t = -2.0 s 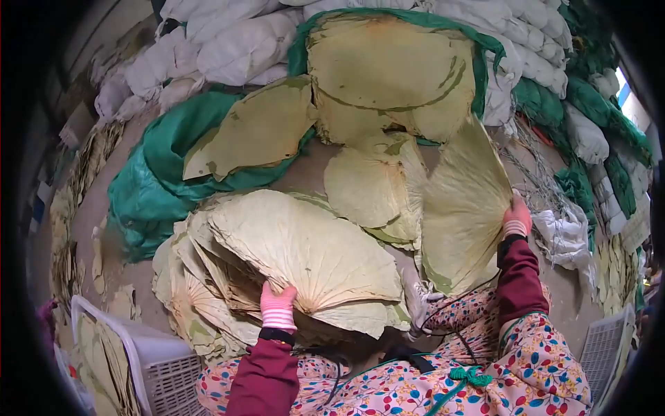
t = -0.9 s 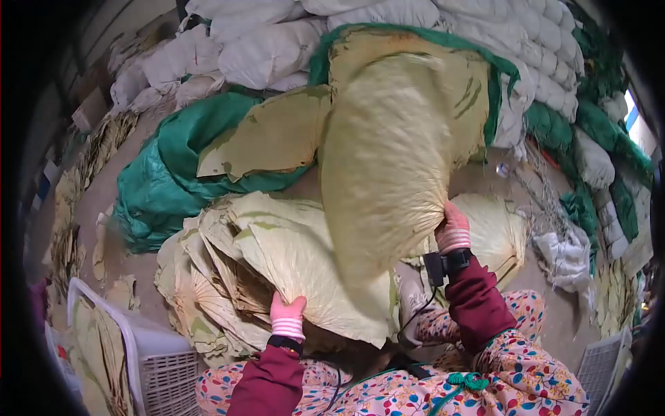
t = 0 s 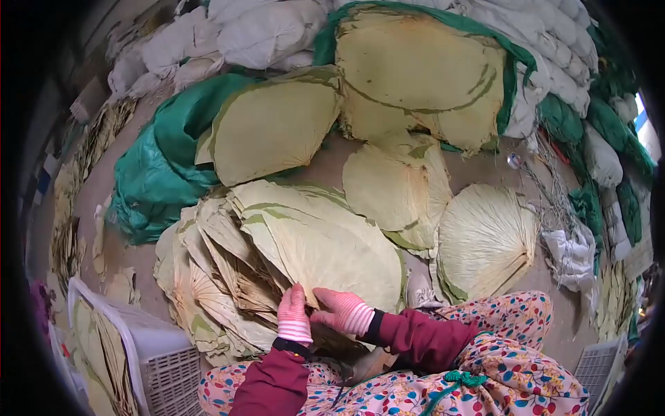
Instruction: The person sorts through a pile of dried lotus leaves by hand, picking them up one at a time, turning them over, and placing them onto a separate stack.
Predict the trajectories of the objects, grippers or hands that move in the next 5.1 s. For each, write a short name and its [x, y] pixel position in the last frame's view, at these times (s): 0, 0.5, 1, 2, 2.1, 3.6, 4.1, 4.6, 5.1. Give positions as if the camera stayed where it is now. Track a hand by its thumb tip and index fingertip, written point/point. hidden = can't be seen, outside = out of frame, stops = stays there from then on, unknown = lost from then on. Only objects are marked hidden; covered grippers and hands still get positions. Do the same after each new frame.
dried lotus leaf: [324, 248] [329, 255] [362, 246] [493, 243] [493, 243] [493, 243] [493, 243] hidden hidden
dried lotus leaf: hidden hidden [291, 255] [321, 241] [323, 241] [389, 200] [388, 180] stops
dried lotus leaf: hidden hidden hidden hidden hidden [320, 252] [338, 236] [480, 236] [485, 235]
dried lotus leaf: hidden hidden hidden hidden hidden hidden [286, 243] [332, 259] [317, 211]
left hand: [296, 287]/[304, 288] [313, 295]/[310, 296] [311, 294]/[307, 289] [316, 291]/[313, 289] [313, 292]/[309, 286] [313, 290]/[303, 283] [331, 301]/[317, 284] [312, 289]/[289, 263] [342, 298]/[320, 267]
right hand: [315, 319]/[318, 294] [332, 302]/[335, 302] [354, 297]/[348, 271] [330, 315]/[330, 291] [338, 298]/[336, 286] [419, 215]/[415, 203] [334, 289]/[334, 269] [521, 233]/[533, 228] [327, 294]/[327, 285]

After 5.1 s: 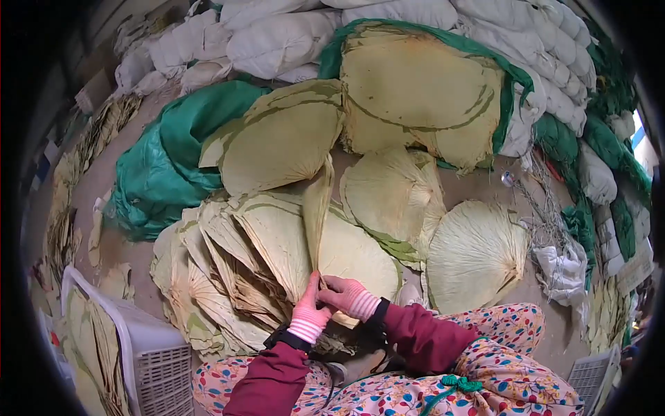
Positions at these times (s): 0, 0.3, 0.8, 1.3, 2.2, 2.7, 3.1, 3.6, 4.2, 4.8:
dried lotus leaf: [321, 216] [338, 224] [385, 132] [299, 224] [258, 148] stops
dried lotus leaf: hidden [303, 247] [293, 246] [281, 243] hidden hidden hidden hidden hidden hidden
dried lotus leaf: hidden hidden hidden hidden [313, 248] [316, 243] [343, 204] [348, 219] [471, 230] [474, 248]
dried lotus leaf: hidden hidden hidden hidden hidden hidden hidden [327, 197] [321, 263] [344, 210]
left hand: [337, 301]/[317, 272] [306, 295]/[288, 270] [288, 286]/[282, 279] [310, 286]/[314, 270] [284, 281]/[263, 277] [282, 278]/[279, 275] [305, 276]/[286, 267] [351, 277]/[346, 272] [281, 290]/[283, 288] [315, 278]/[303, 266]
right hand: [324, 296]/[324, 288] [369, 262]/[365, 254] [428, 195]/[429, 176] [338, 256]/[338, 242] [300, 186]/[308, 170] [293, 293]/[301, 280] [397, 233]/[397, 232] [355, 306]/[364, 289] [521, 248]/[524, 251] [389, 194]/[387, 192]

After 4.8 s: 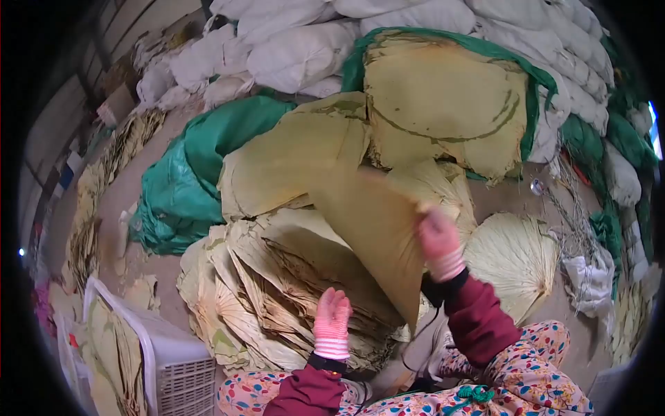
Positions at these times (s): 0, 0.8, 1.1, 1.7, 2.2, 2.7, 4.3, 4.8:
dried lotus leaf: [374, 229] [288, 154] stops
dried lotus leaf: hidden [314, 230] [327, 240] [340, 243] [471, 230] [493, 259] [504, 272] [504, 272]
dried lotus leaf: hidden hidden hidden hidden [341, 251] [342, 238] [409, 228] [419, 212]
left hand: [343, 304]/[332, 291] [316, 301]/[304, 295] [319, 303]/[308, 295] [331, 305]/[320, 297] [327, 288]/[324, 284] [329, 247]/[329, 254] [344, 318]/[331, 314] [341, 312]/[340, 310]
right hand: [421, 219]/[418, 216] [314, 255]/[322, 228] [319, 280]/[325, 267] [378, 270]/[376, 266] [508, 243]/[512, 239] [523, 259]/[529, 252] [440, 250]/[440, 239] [387, 300]/[390, 281]

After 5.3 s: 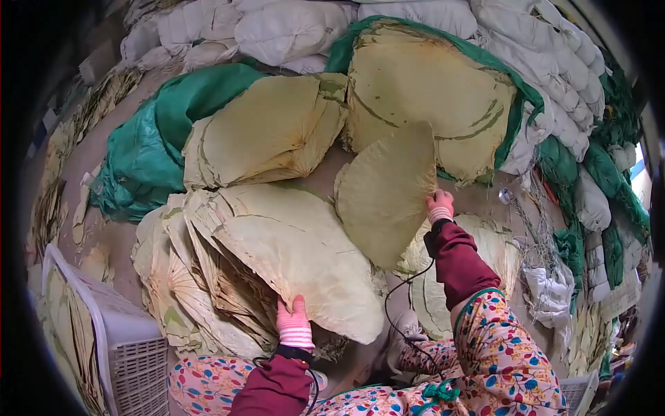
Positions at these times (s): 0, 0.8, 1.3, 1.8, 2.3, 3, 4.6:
dried lotus leaf: [387, 192] [372, 206] stops
dried lotus leaf: [306, 270] [298, 259] [453, 268] [462, 273] stops
dried lotus leaf: hidden hidden hidden [287, 229] [282, 253] [334, 272] [418, 240]
left hand: [299, 295]/[283, 290] [325, 301]/[309, 285] [315, 301]/[309, 290] [294, 297]/[279, 287] [265, 292]/[257, 285] [317, 314]/[308, 307] [298, 313]/[289, 305]
right hand: [427, 199]/[434, 193] [338, 300]/[336, 260] [484, 273]/[495, 274] [304, 292]/[304, 260] [322, 320]/[314, 307] [331, 323]/[330, 318] [463, 252]/[461, 253]

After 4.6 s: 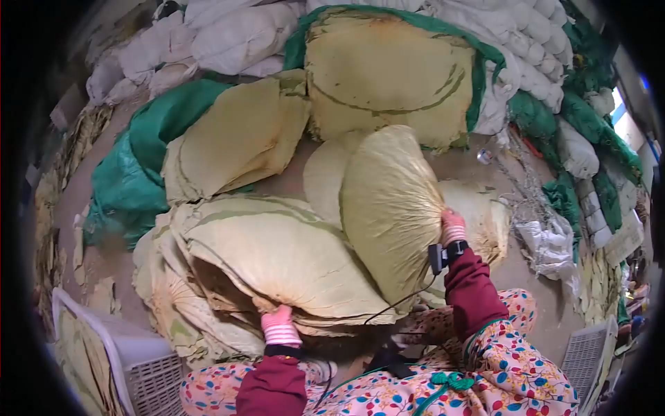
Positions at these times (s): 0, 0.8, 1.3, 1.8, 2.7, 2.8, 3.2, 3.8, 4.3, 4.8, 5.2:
dried lotus leaf: [390, 208] [461, 218] [461, 218] hidden hidden hidden hidden hidden hidden hidden hidden
dried lotus leaf: [286, 265] [297, 239] [359, 176] [462, 221] [450, 233] stops
dried lotus leaf: hidden hidden [248, 248] [253, 252] [297, 238] [311, 223] [281, 227] [335, 186] [351, 172] stops
dried lotus leaf: hidden hidden hidden hidden hidden hidden hidden [264, 253] [277, 242] [349, 183] [402, 205]
left hand: [286, 299]/[279, 294] [299, 298]/[290, 289] [280, 293]/[273, 291] [271, 289]/[280, 301] [270, 292]/[271, 297] [270, 292]/[270, 297] [275, 292]/[278, 292] [267, 294]/[260, 292] [279, 291]/[270, 289] [271, 295]/[262, 295] [268, 294]/[256, 294]
right hand: [442, 215]/[441, 216] [308, 303]/[303, 285] [419, 182]/[420, 172] [496, 215]/[510, 203] [340, 255]/[339, 251] [356, 242]/[355, 238] [296, 304]/[299, 283] [402, 190]/[400, 189] [316, 275]/[316, 237] [414, 199]/[412, 204] [455, 208]/[458, 210]

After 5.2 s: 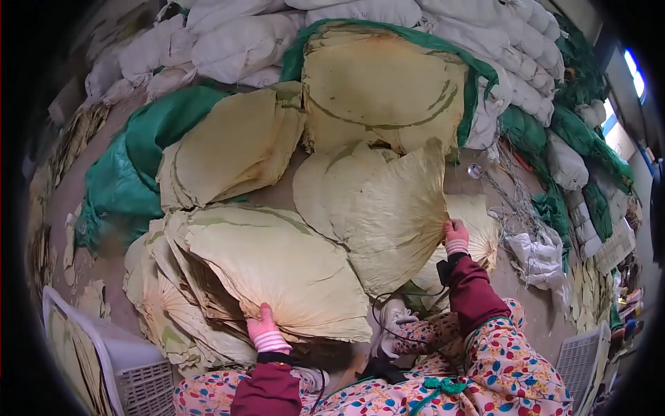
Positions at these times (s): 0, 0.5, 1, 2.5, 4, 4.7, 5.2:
dried lotus leaf: [395, 218] [352, 165] [234, 126] [225, 146] stops
dried lotus leaf: [281, 276] [272, 273] [261, 259] [427, 251] [427, 251] hidden hidden
dried lotus leaf: hidden hidden hidden [281, 269] [273, 246] [446, 230] [442, 248]
left hand: [263, 302]/[251, 303] [266, 305]/[259, 310] [252, 298]/[254, 304] [282, 304]/[250, 293] [272, 301]/[267, 295] [282, 312]/[265, 293] [281, 314]/[263, 295]
right hand: [446, 221]/[449, 223] [401, 166]/[400, 155] [284, 131]/[298, 131] [339, 283]/[347, 254] [277, 314]/[275, 299] [475, 235]/[487, 212] [328, 293]/[320, 280]

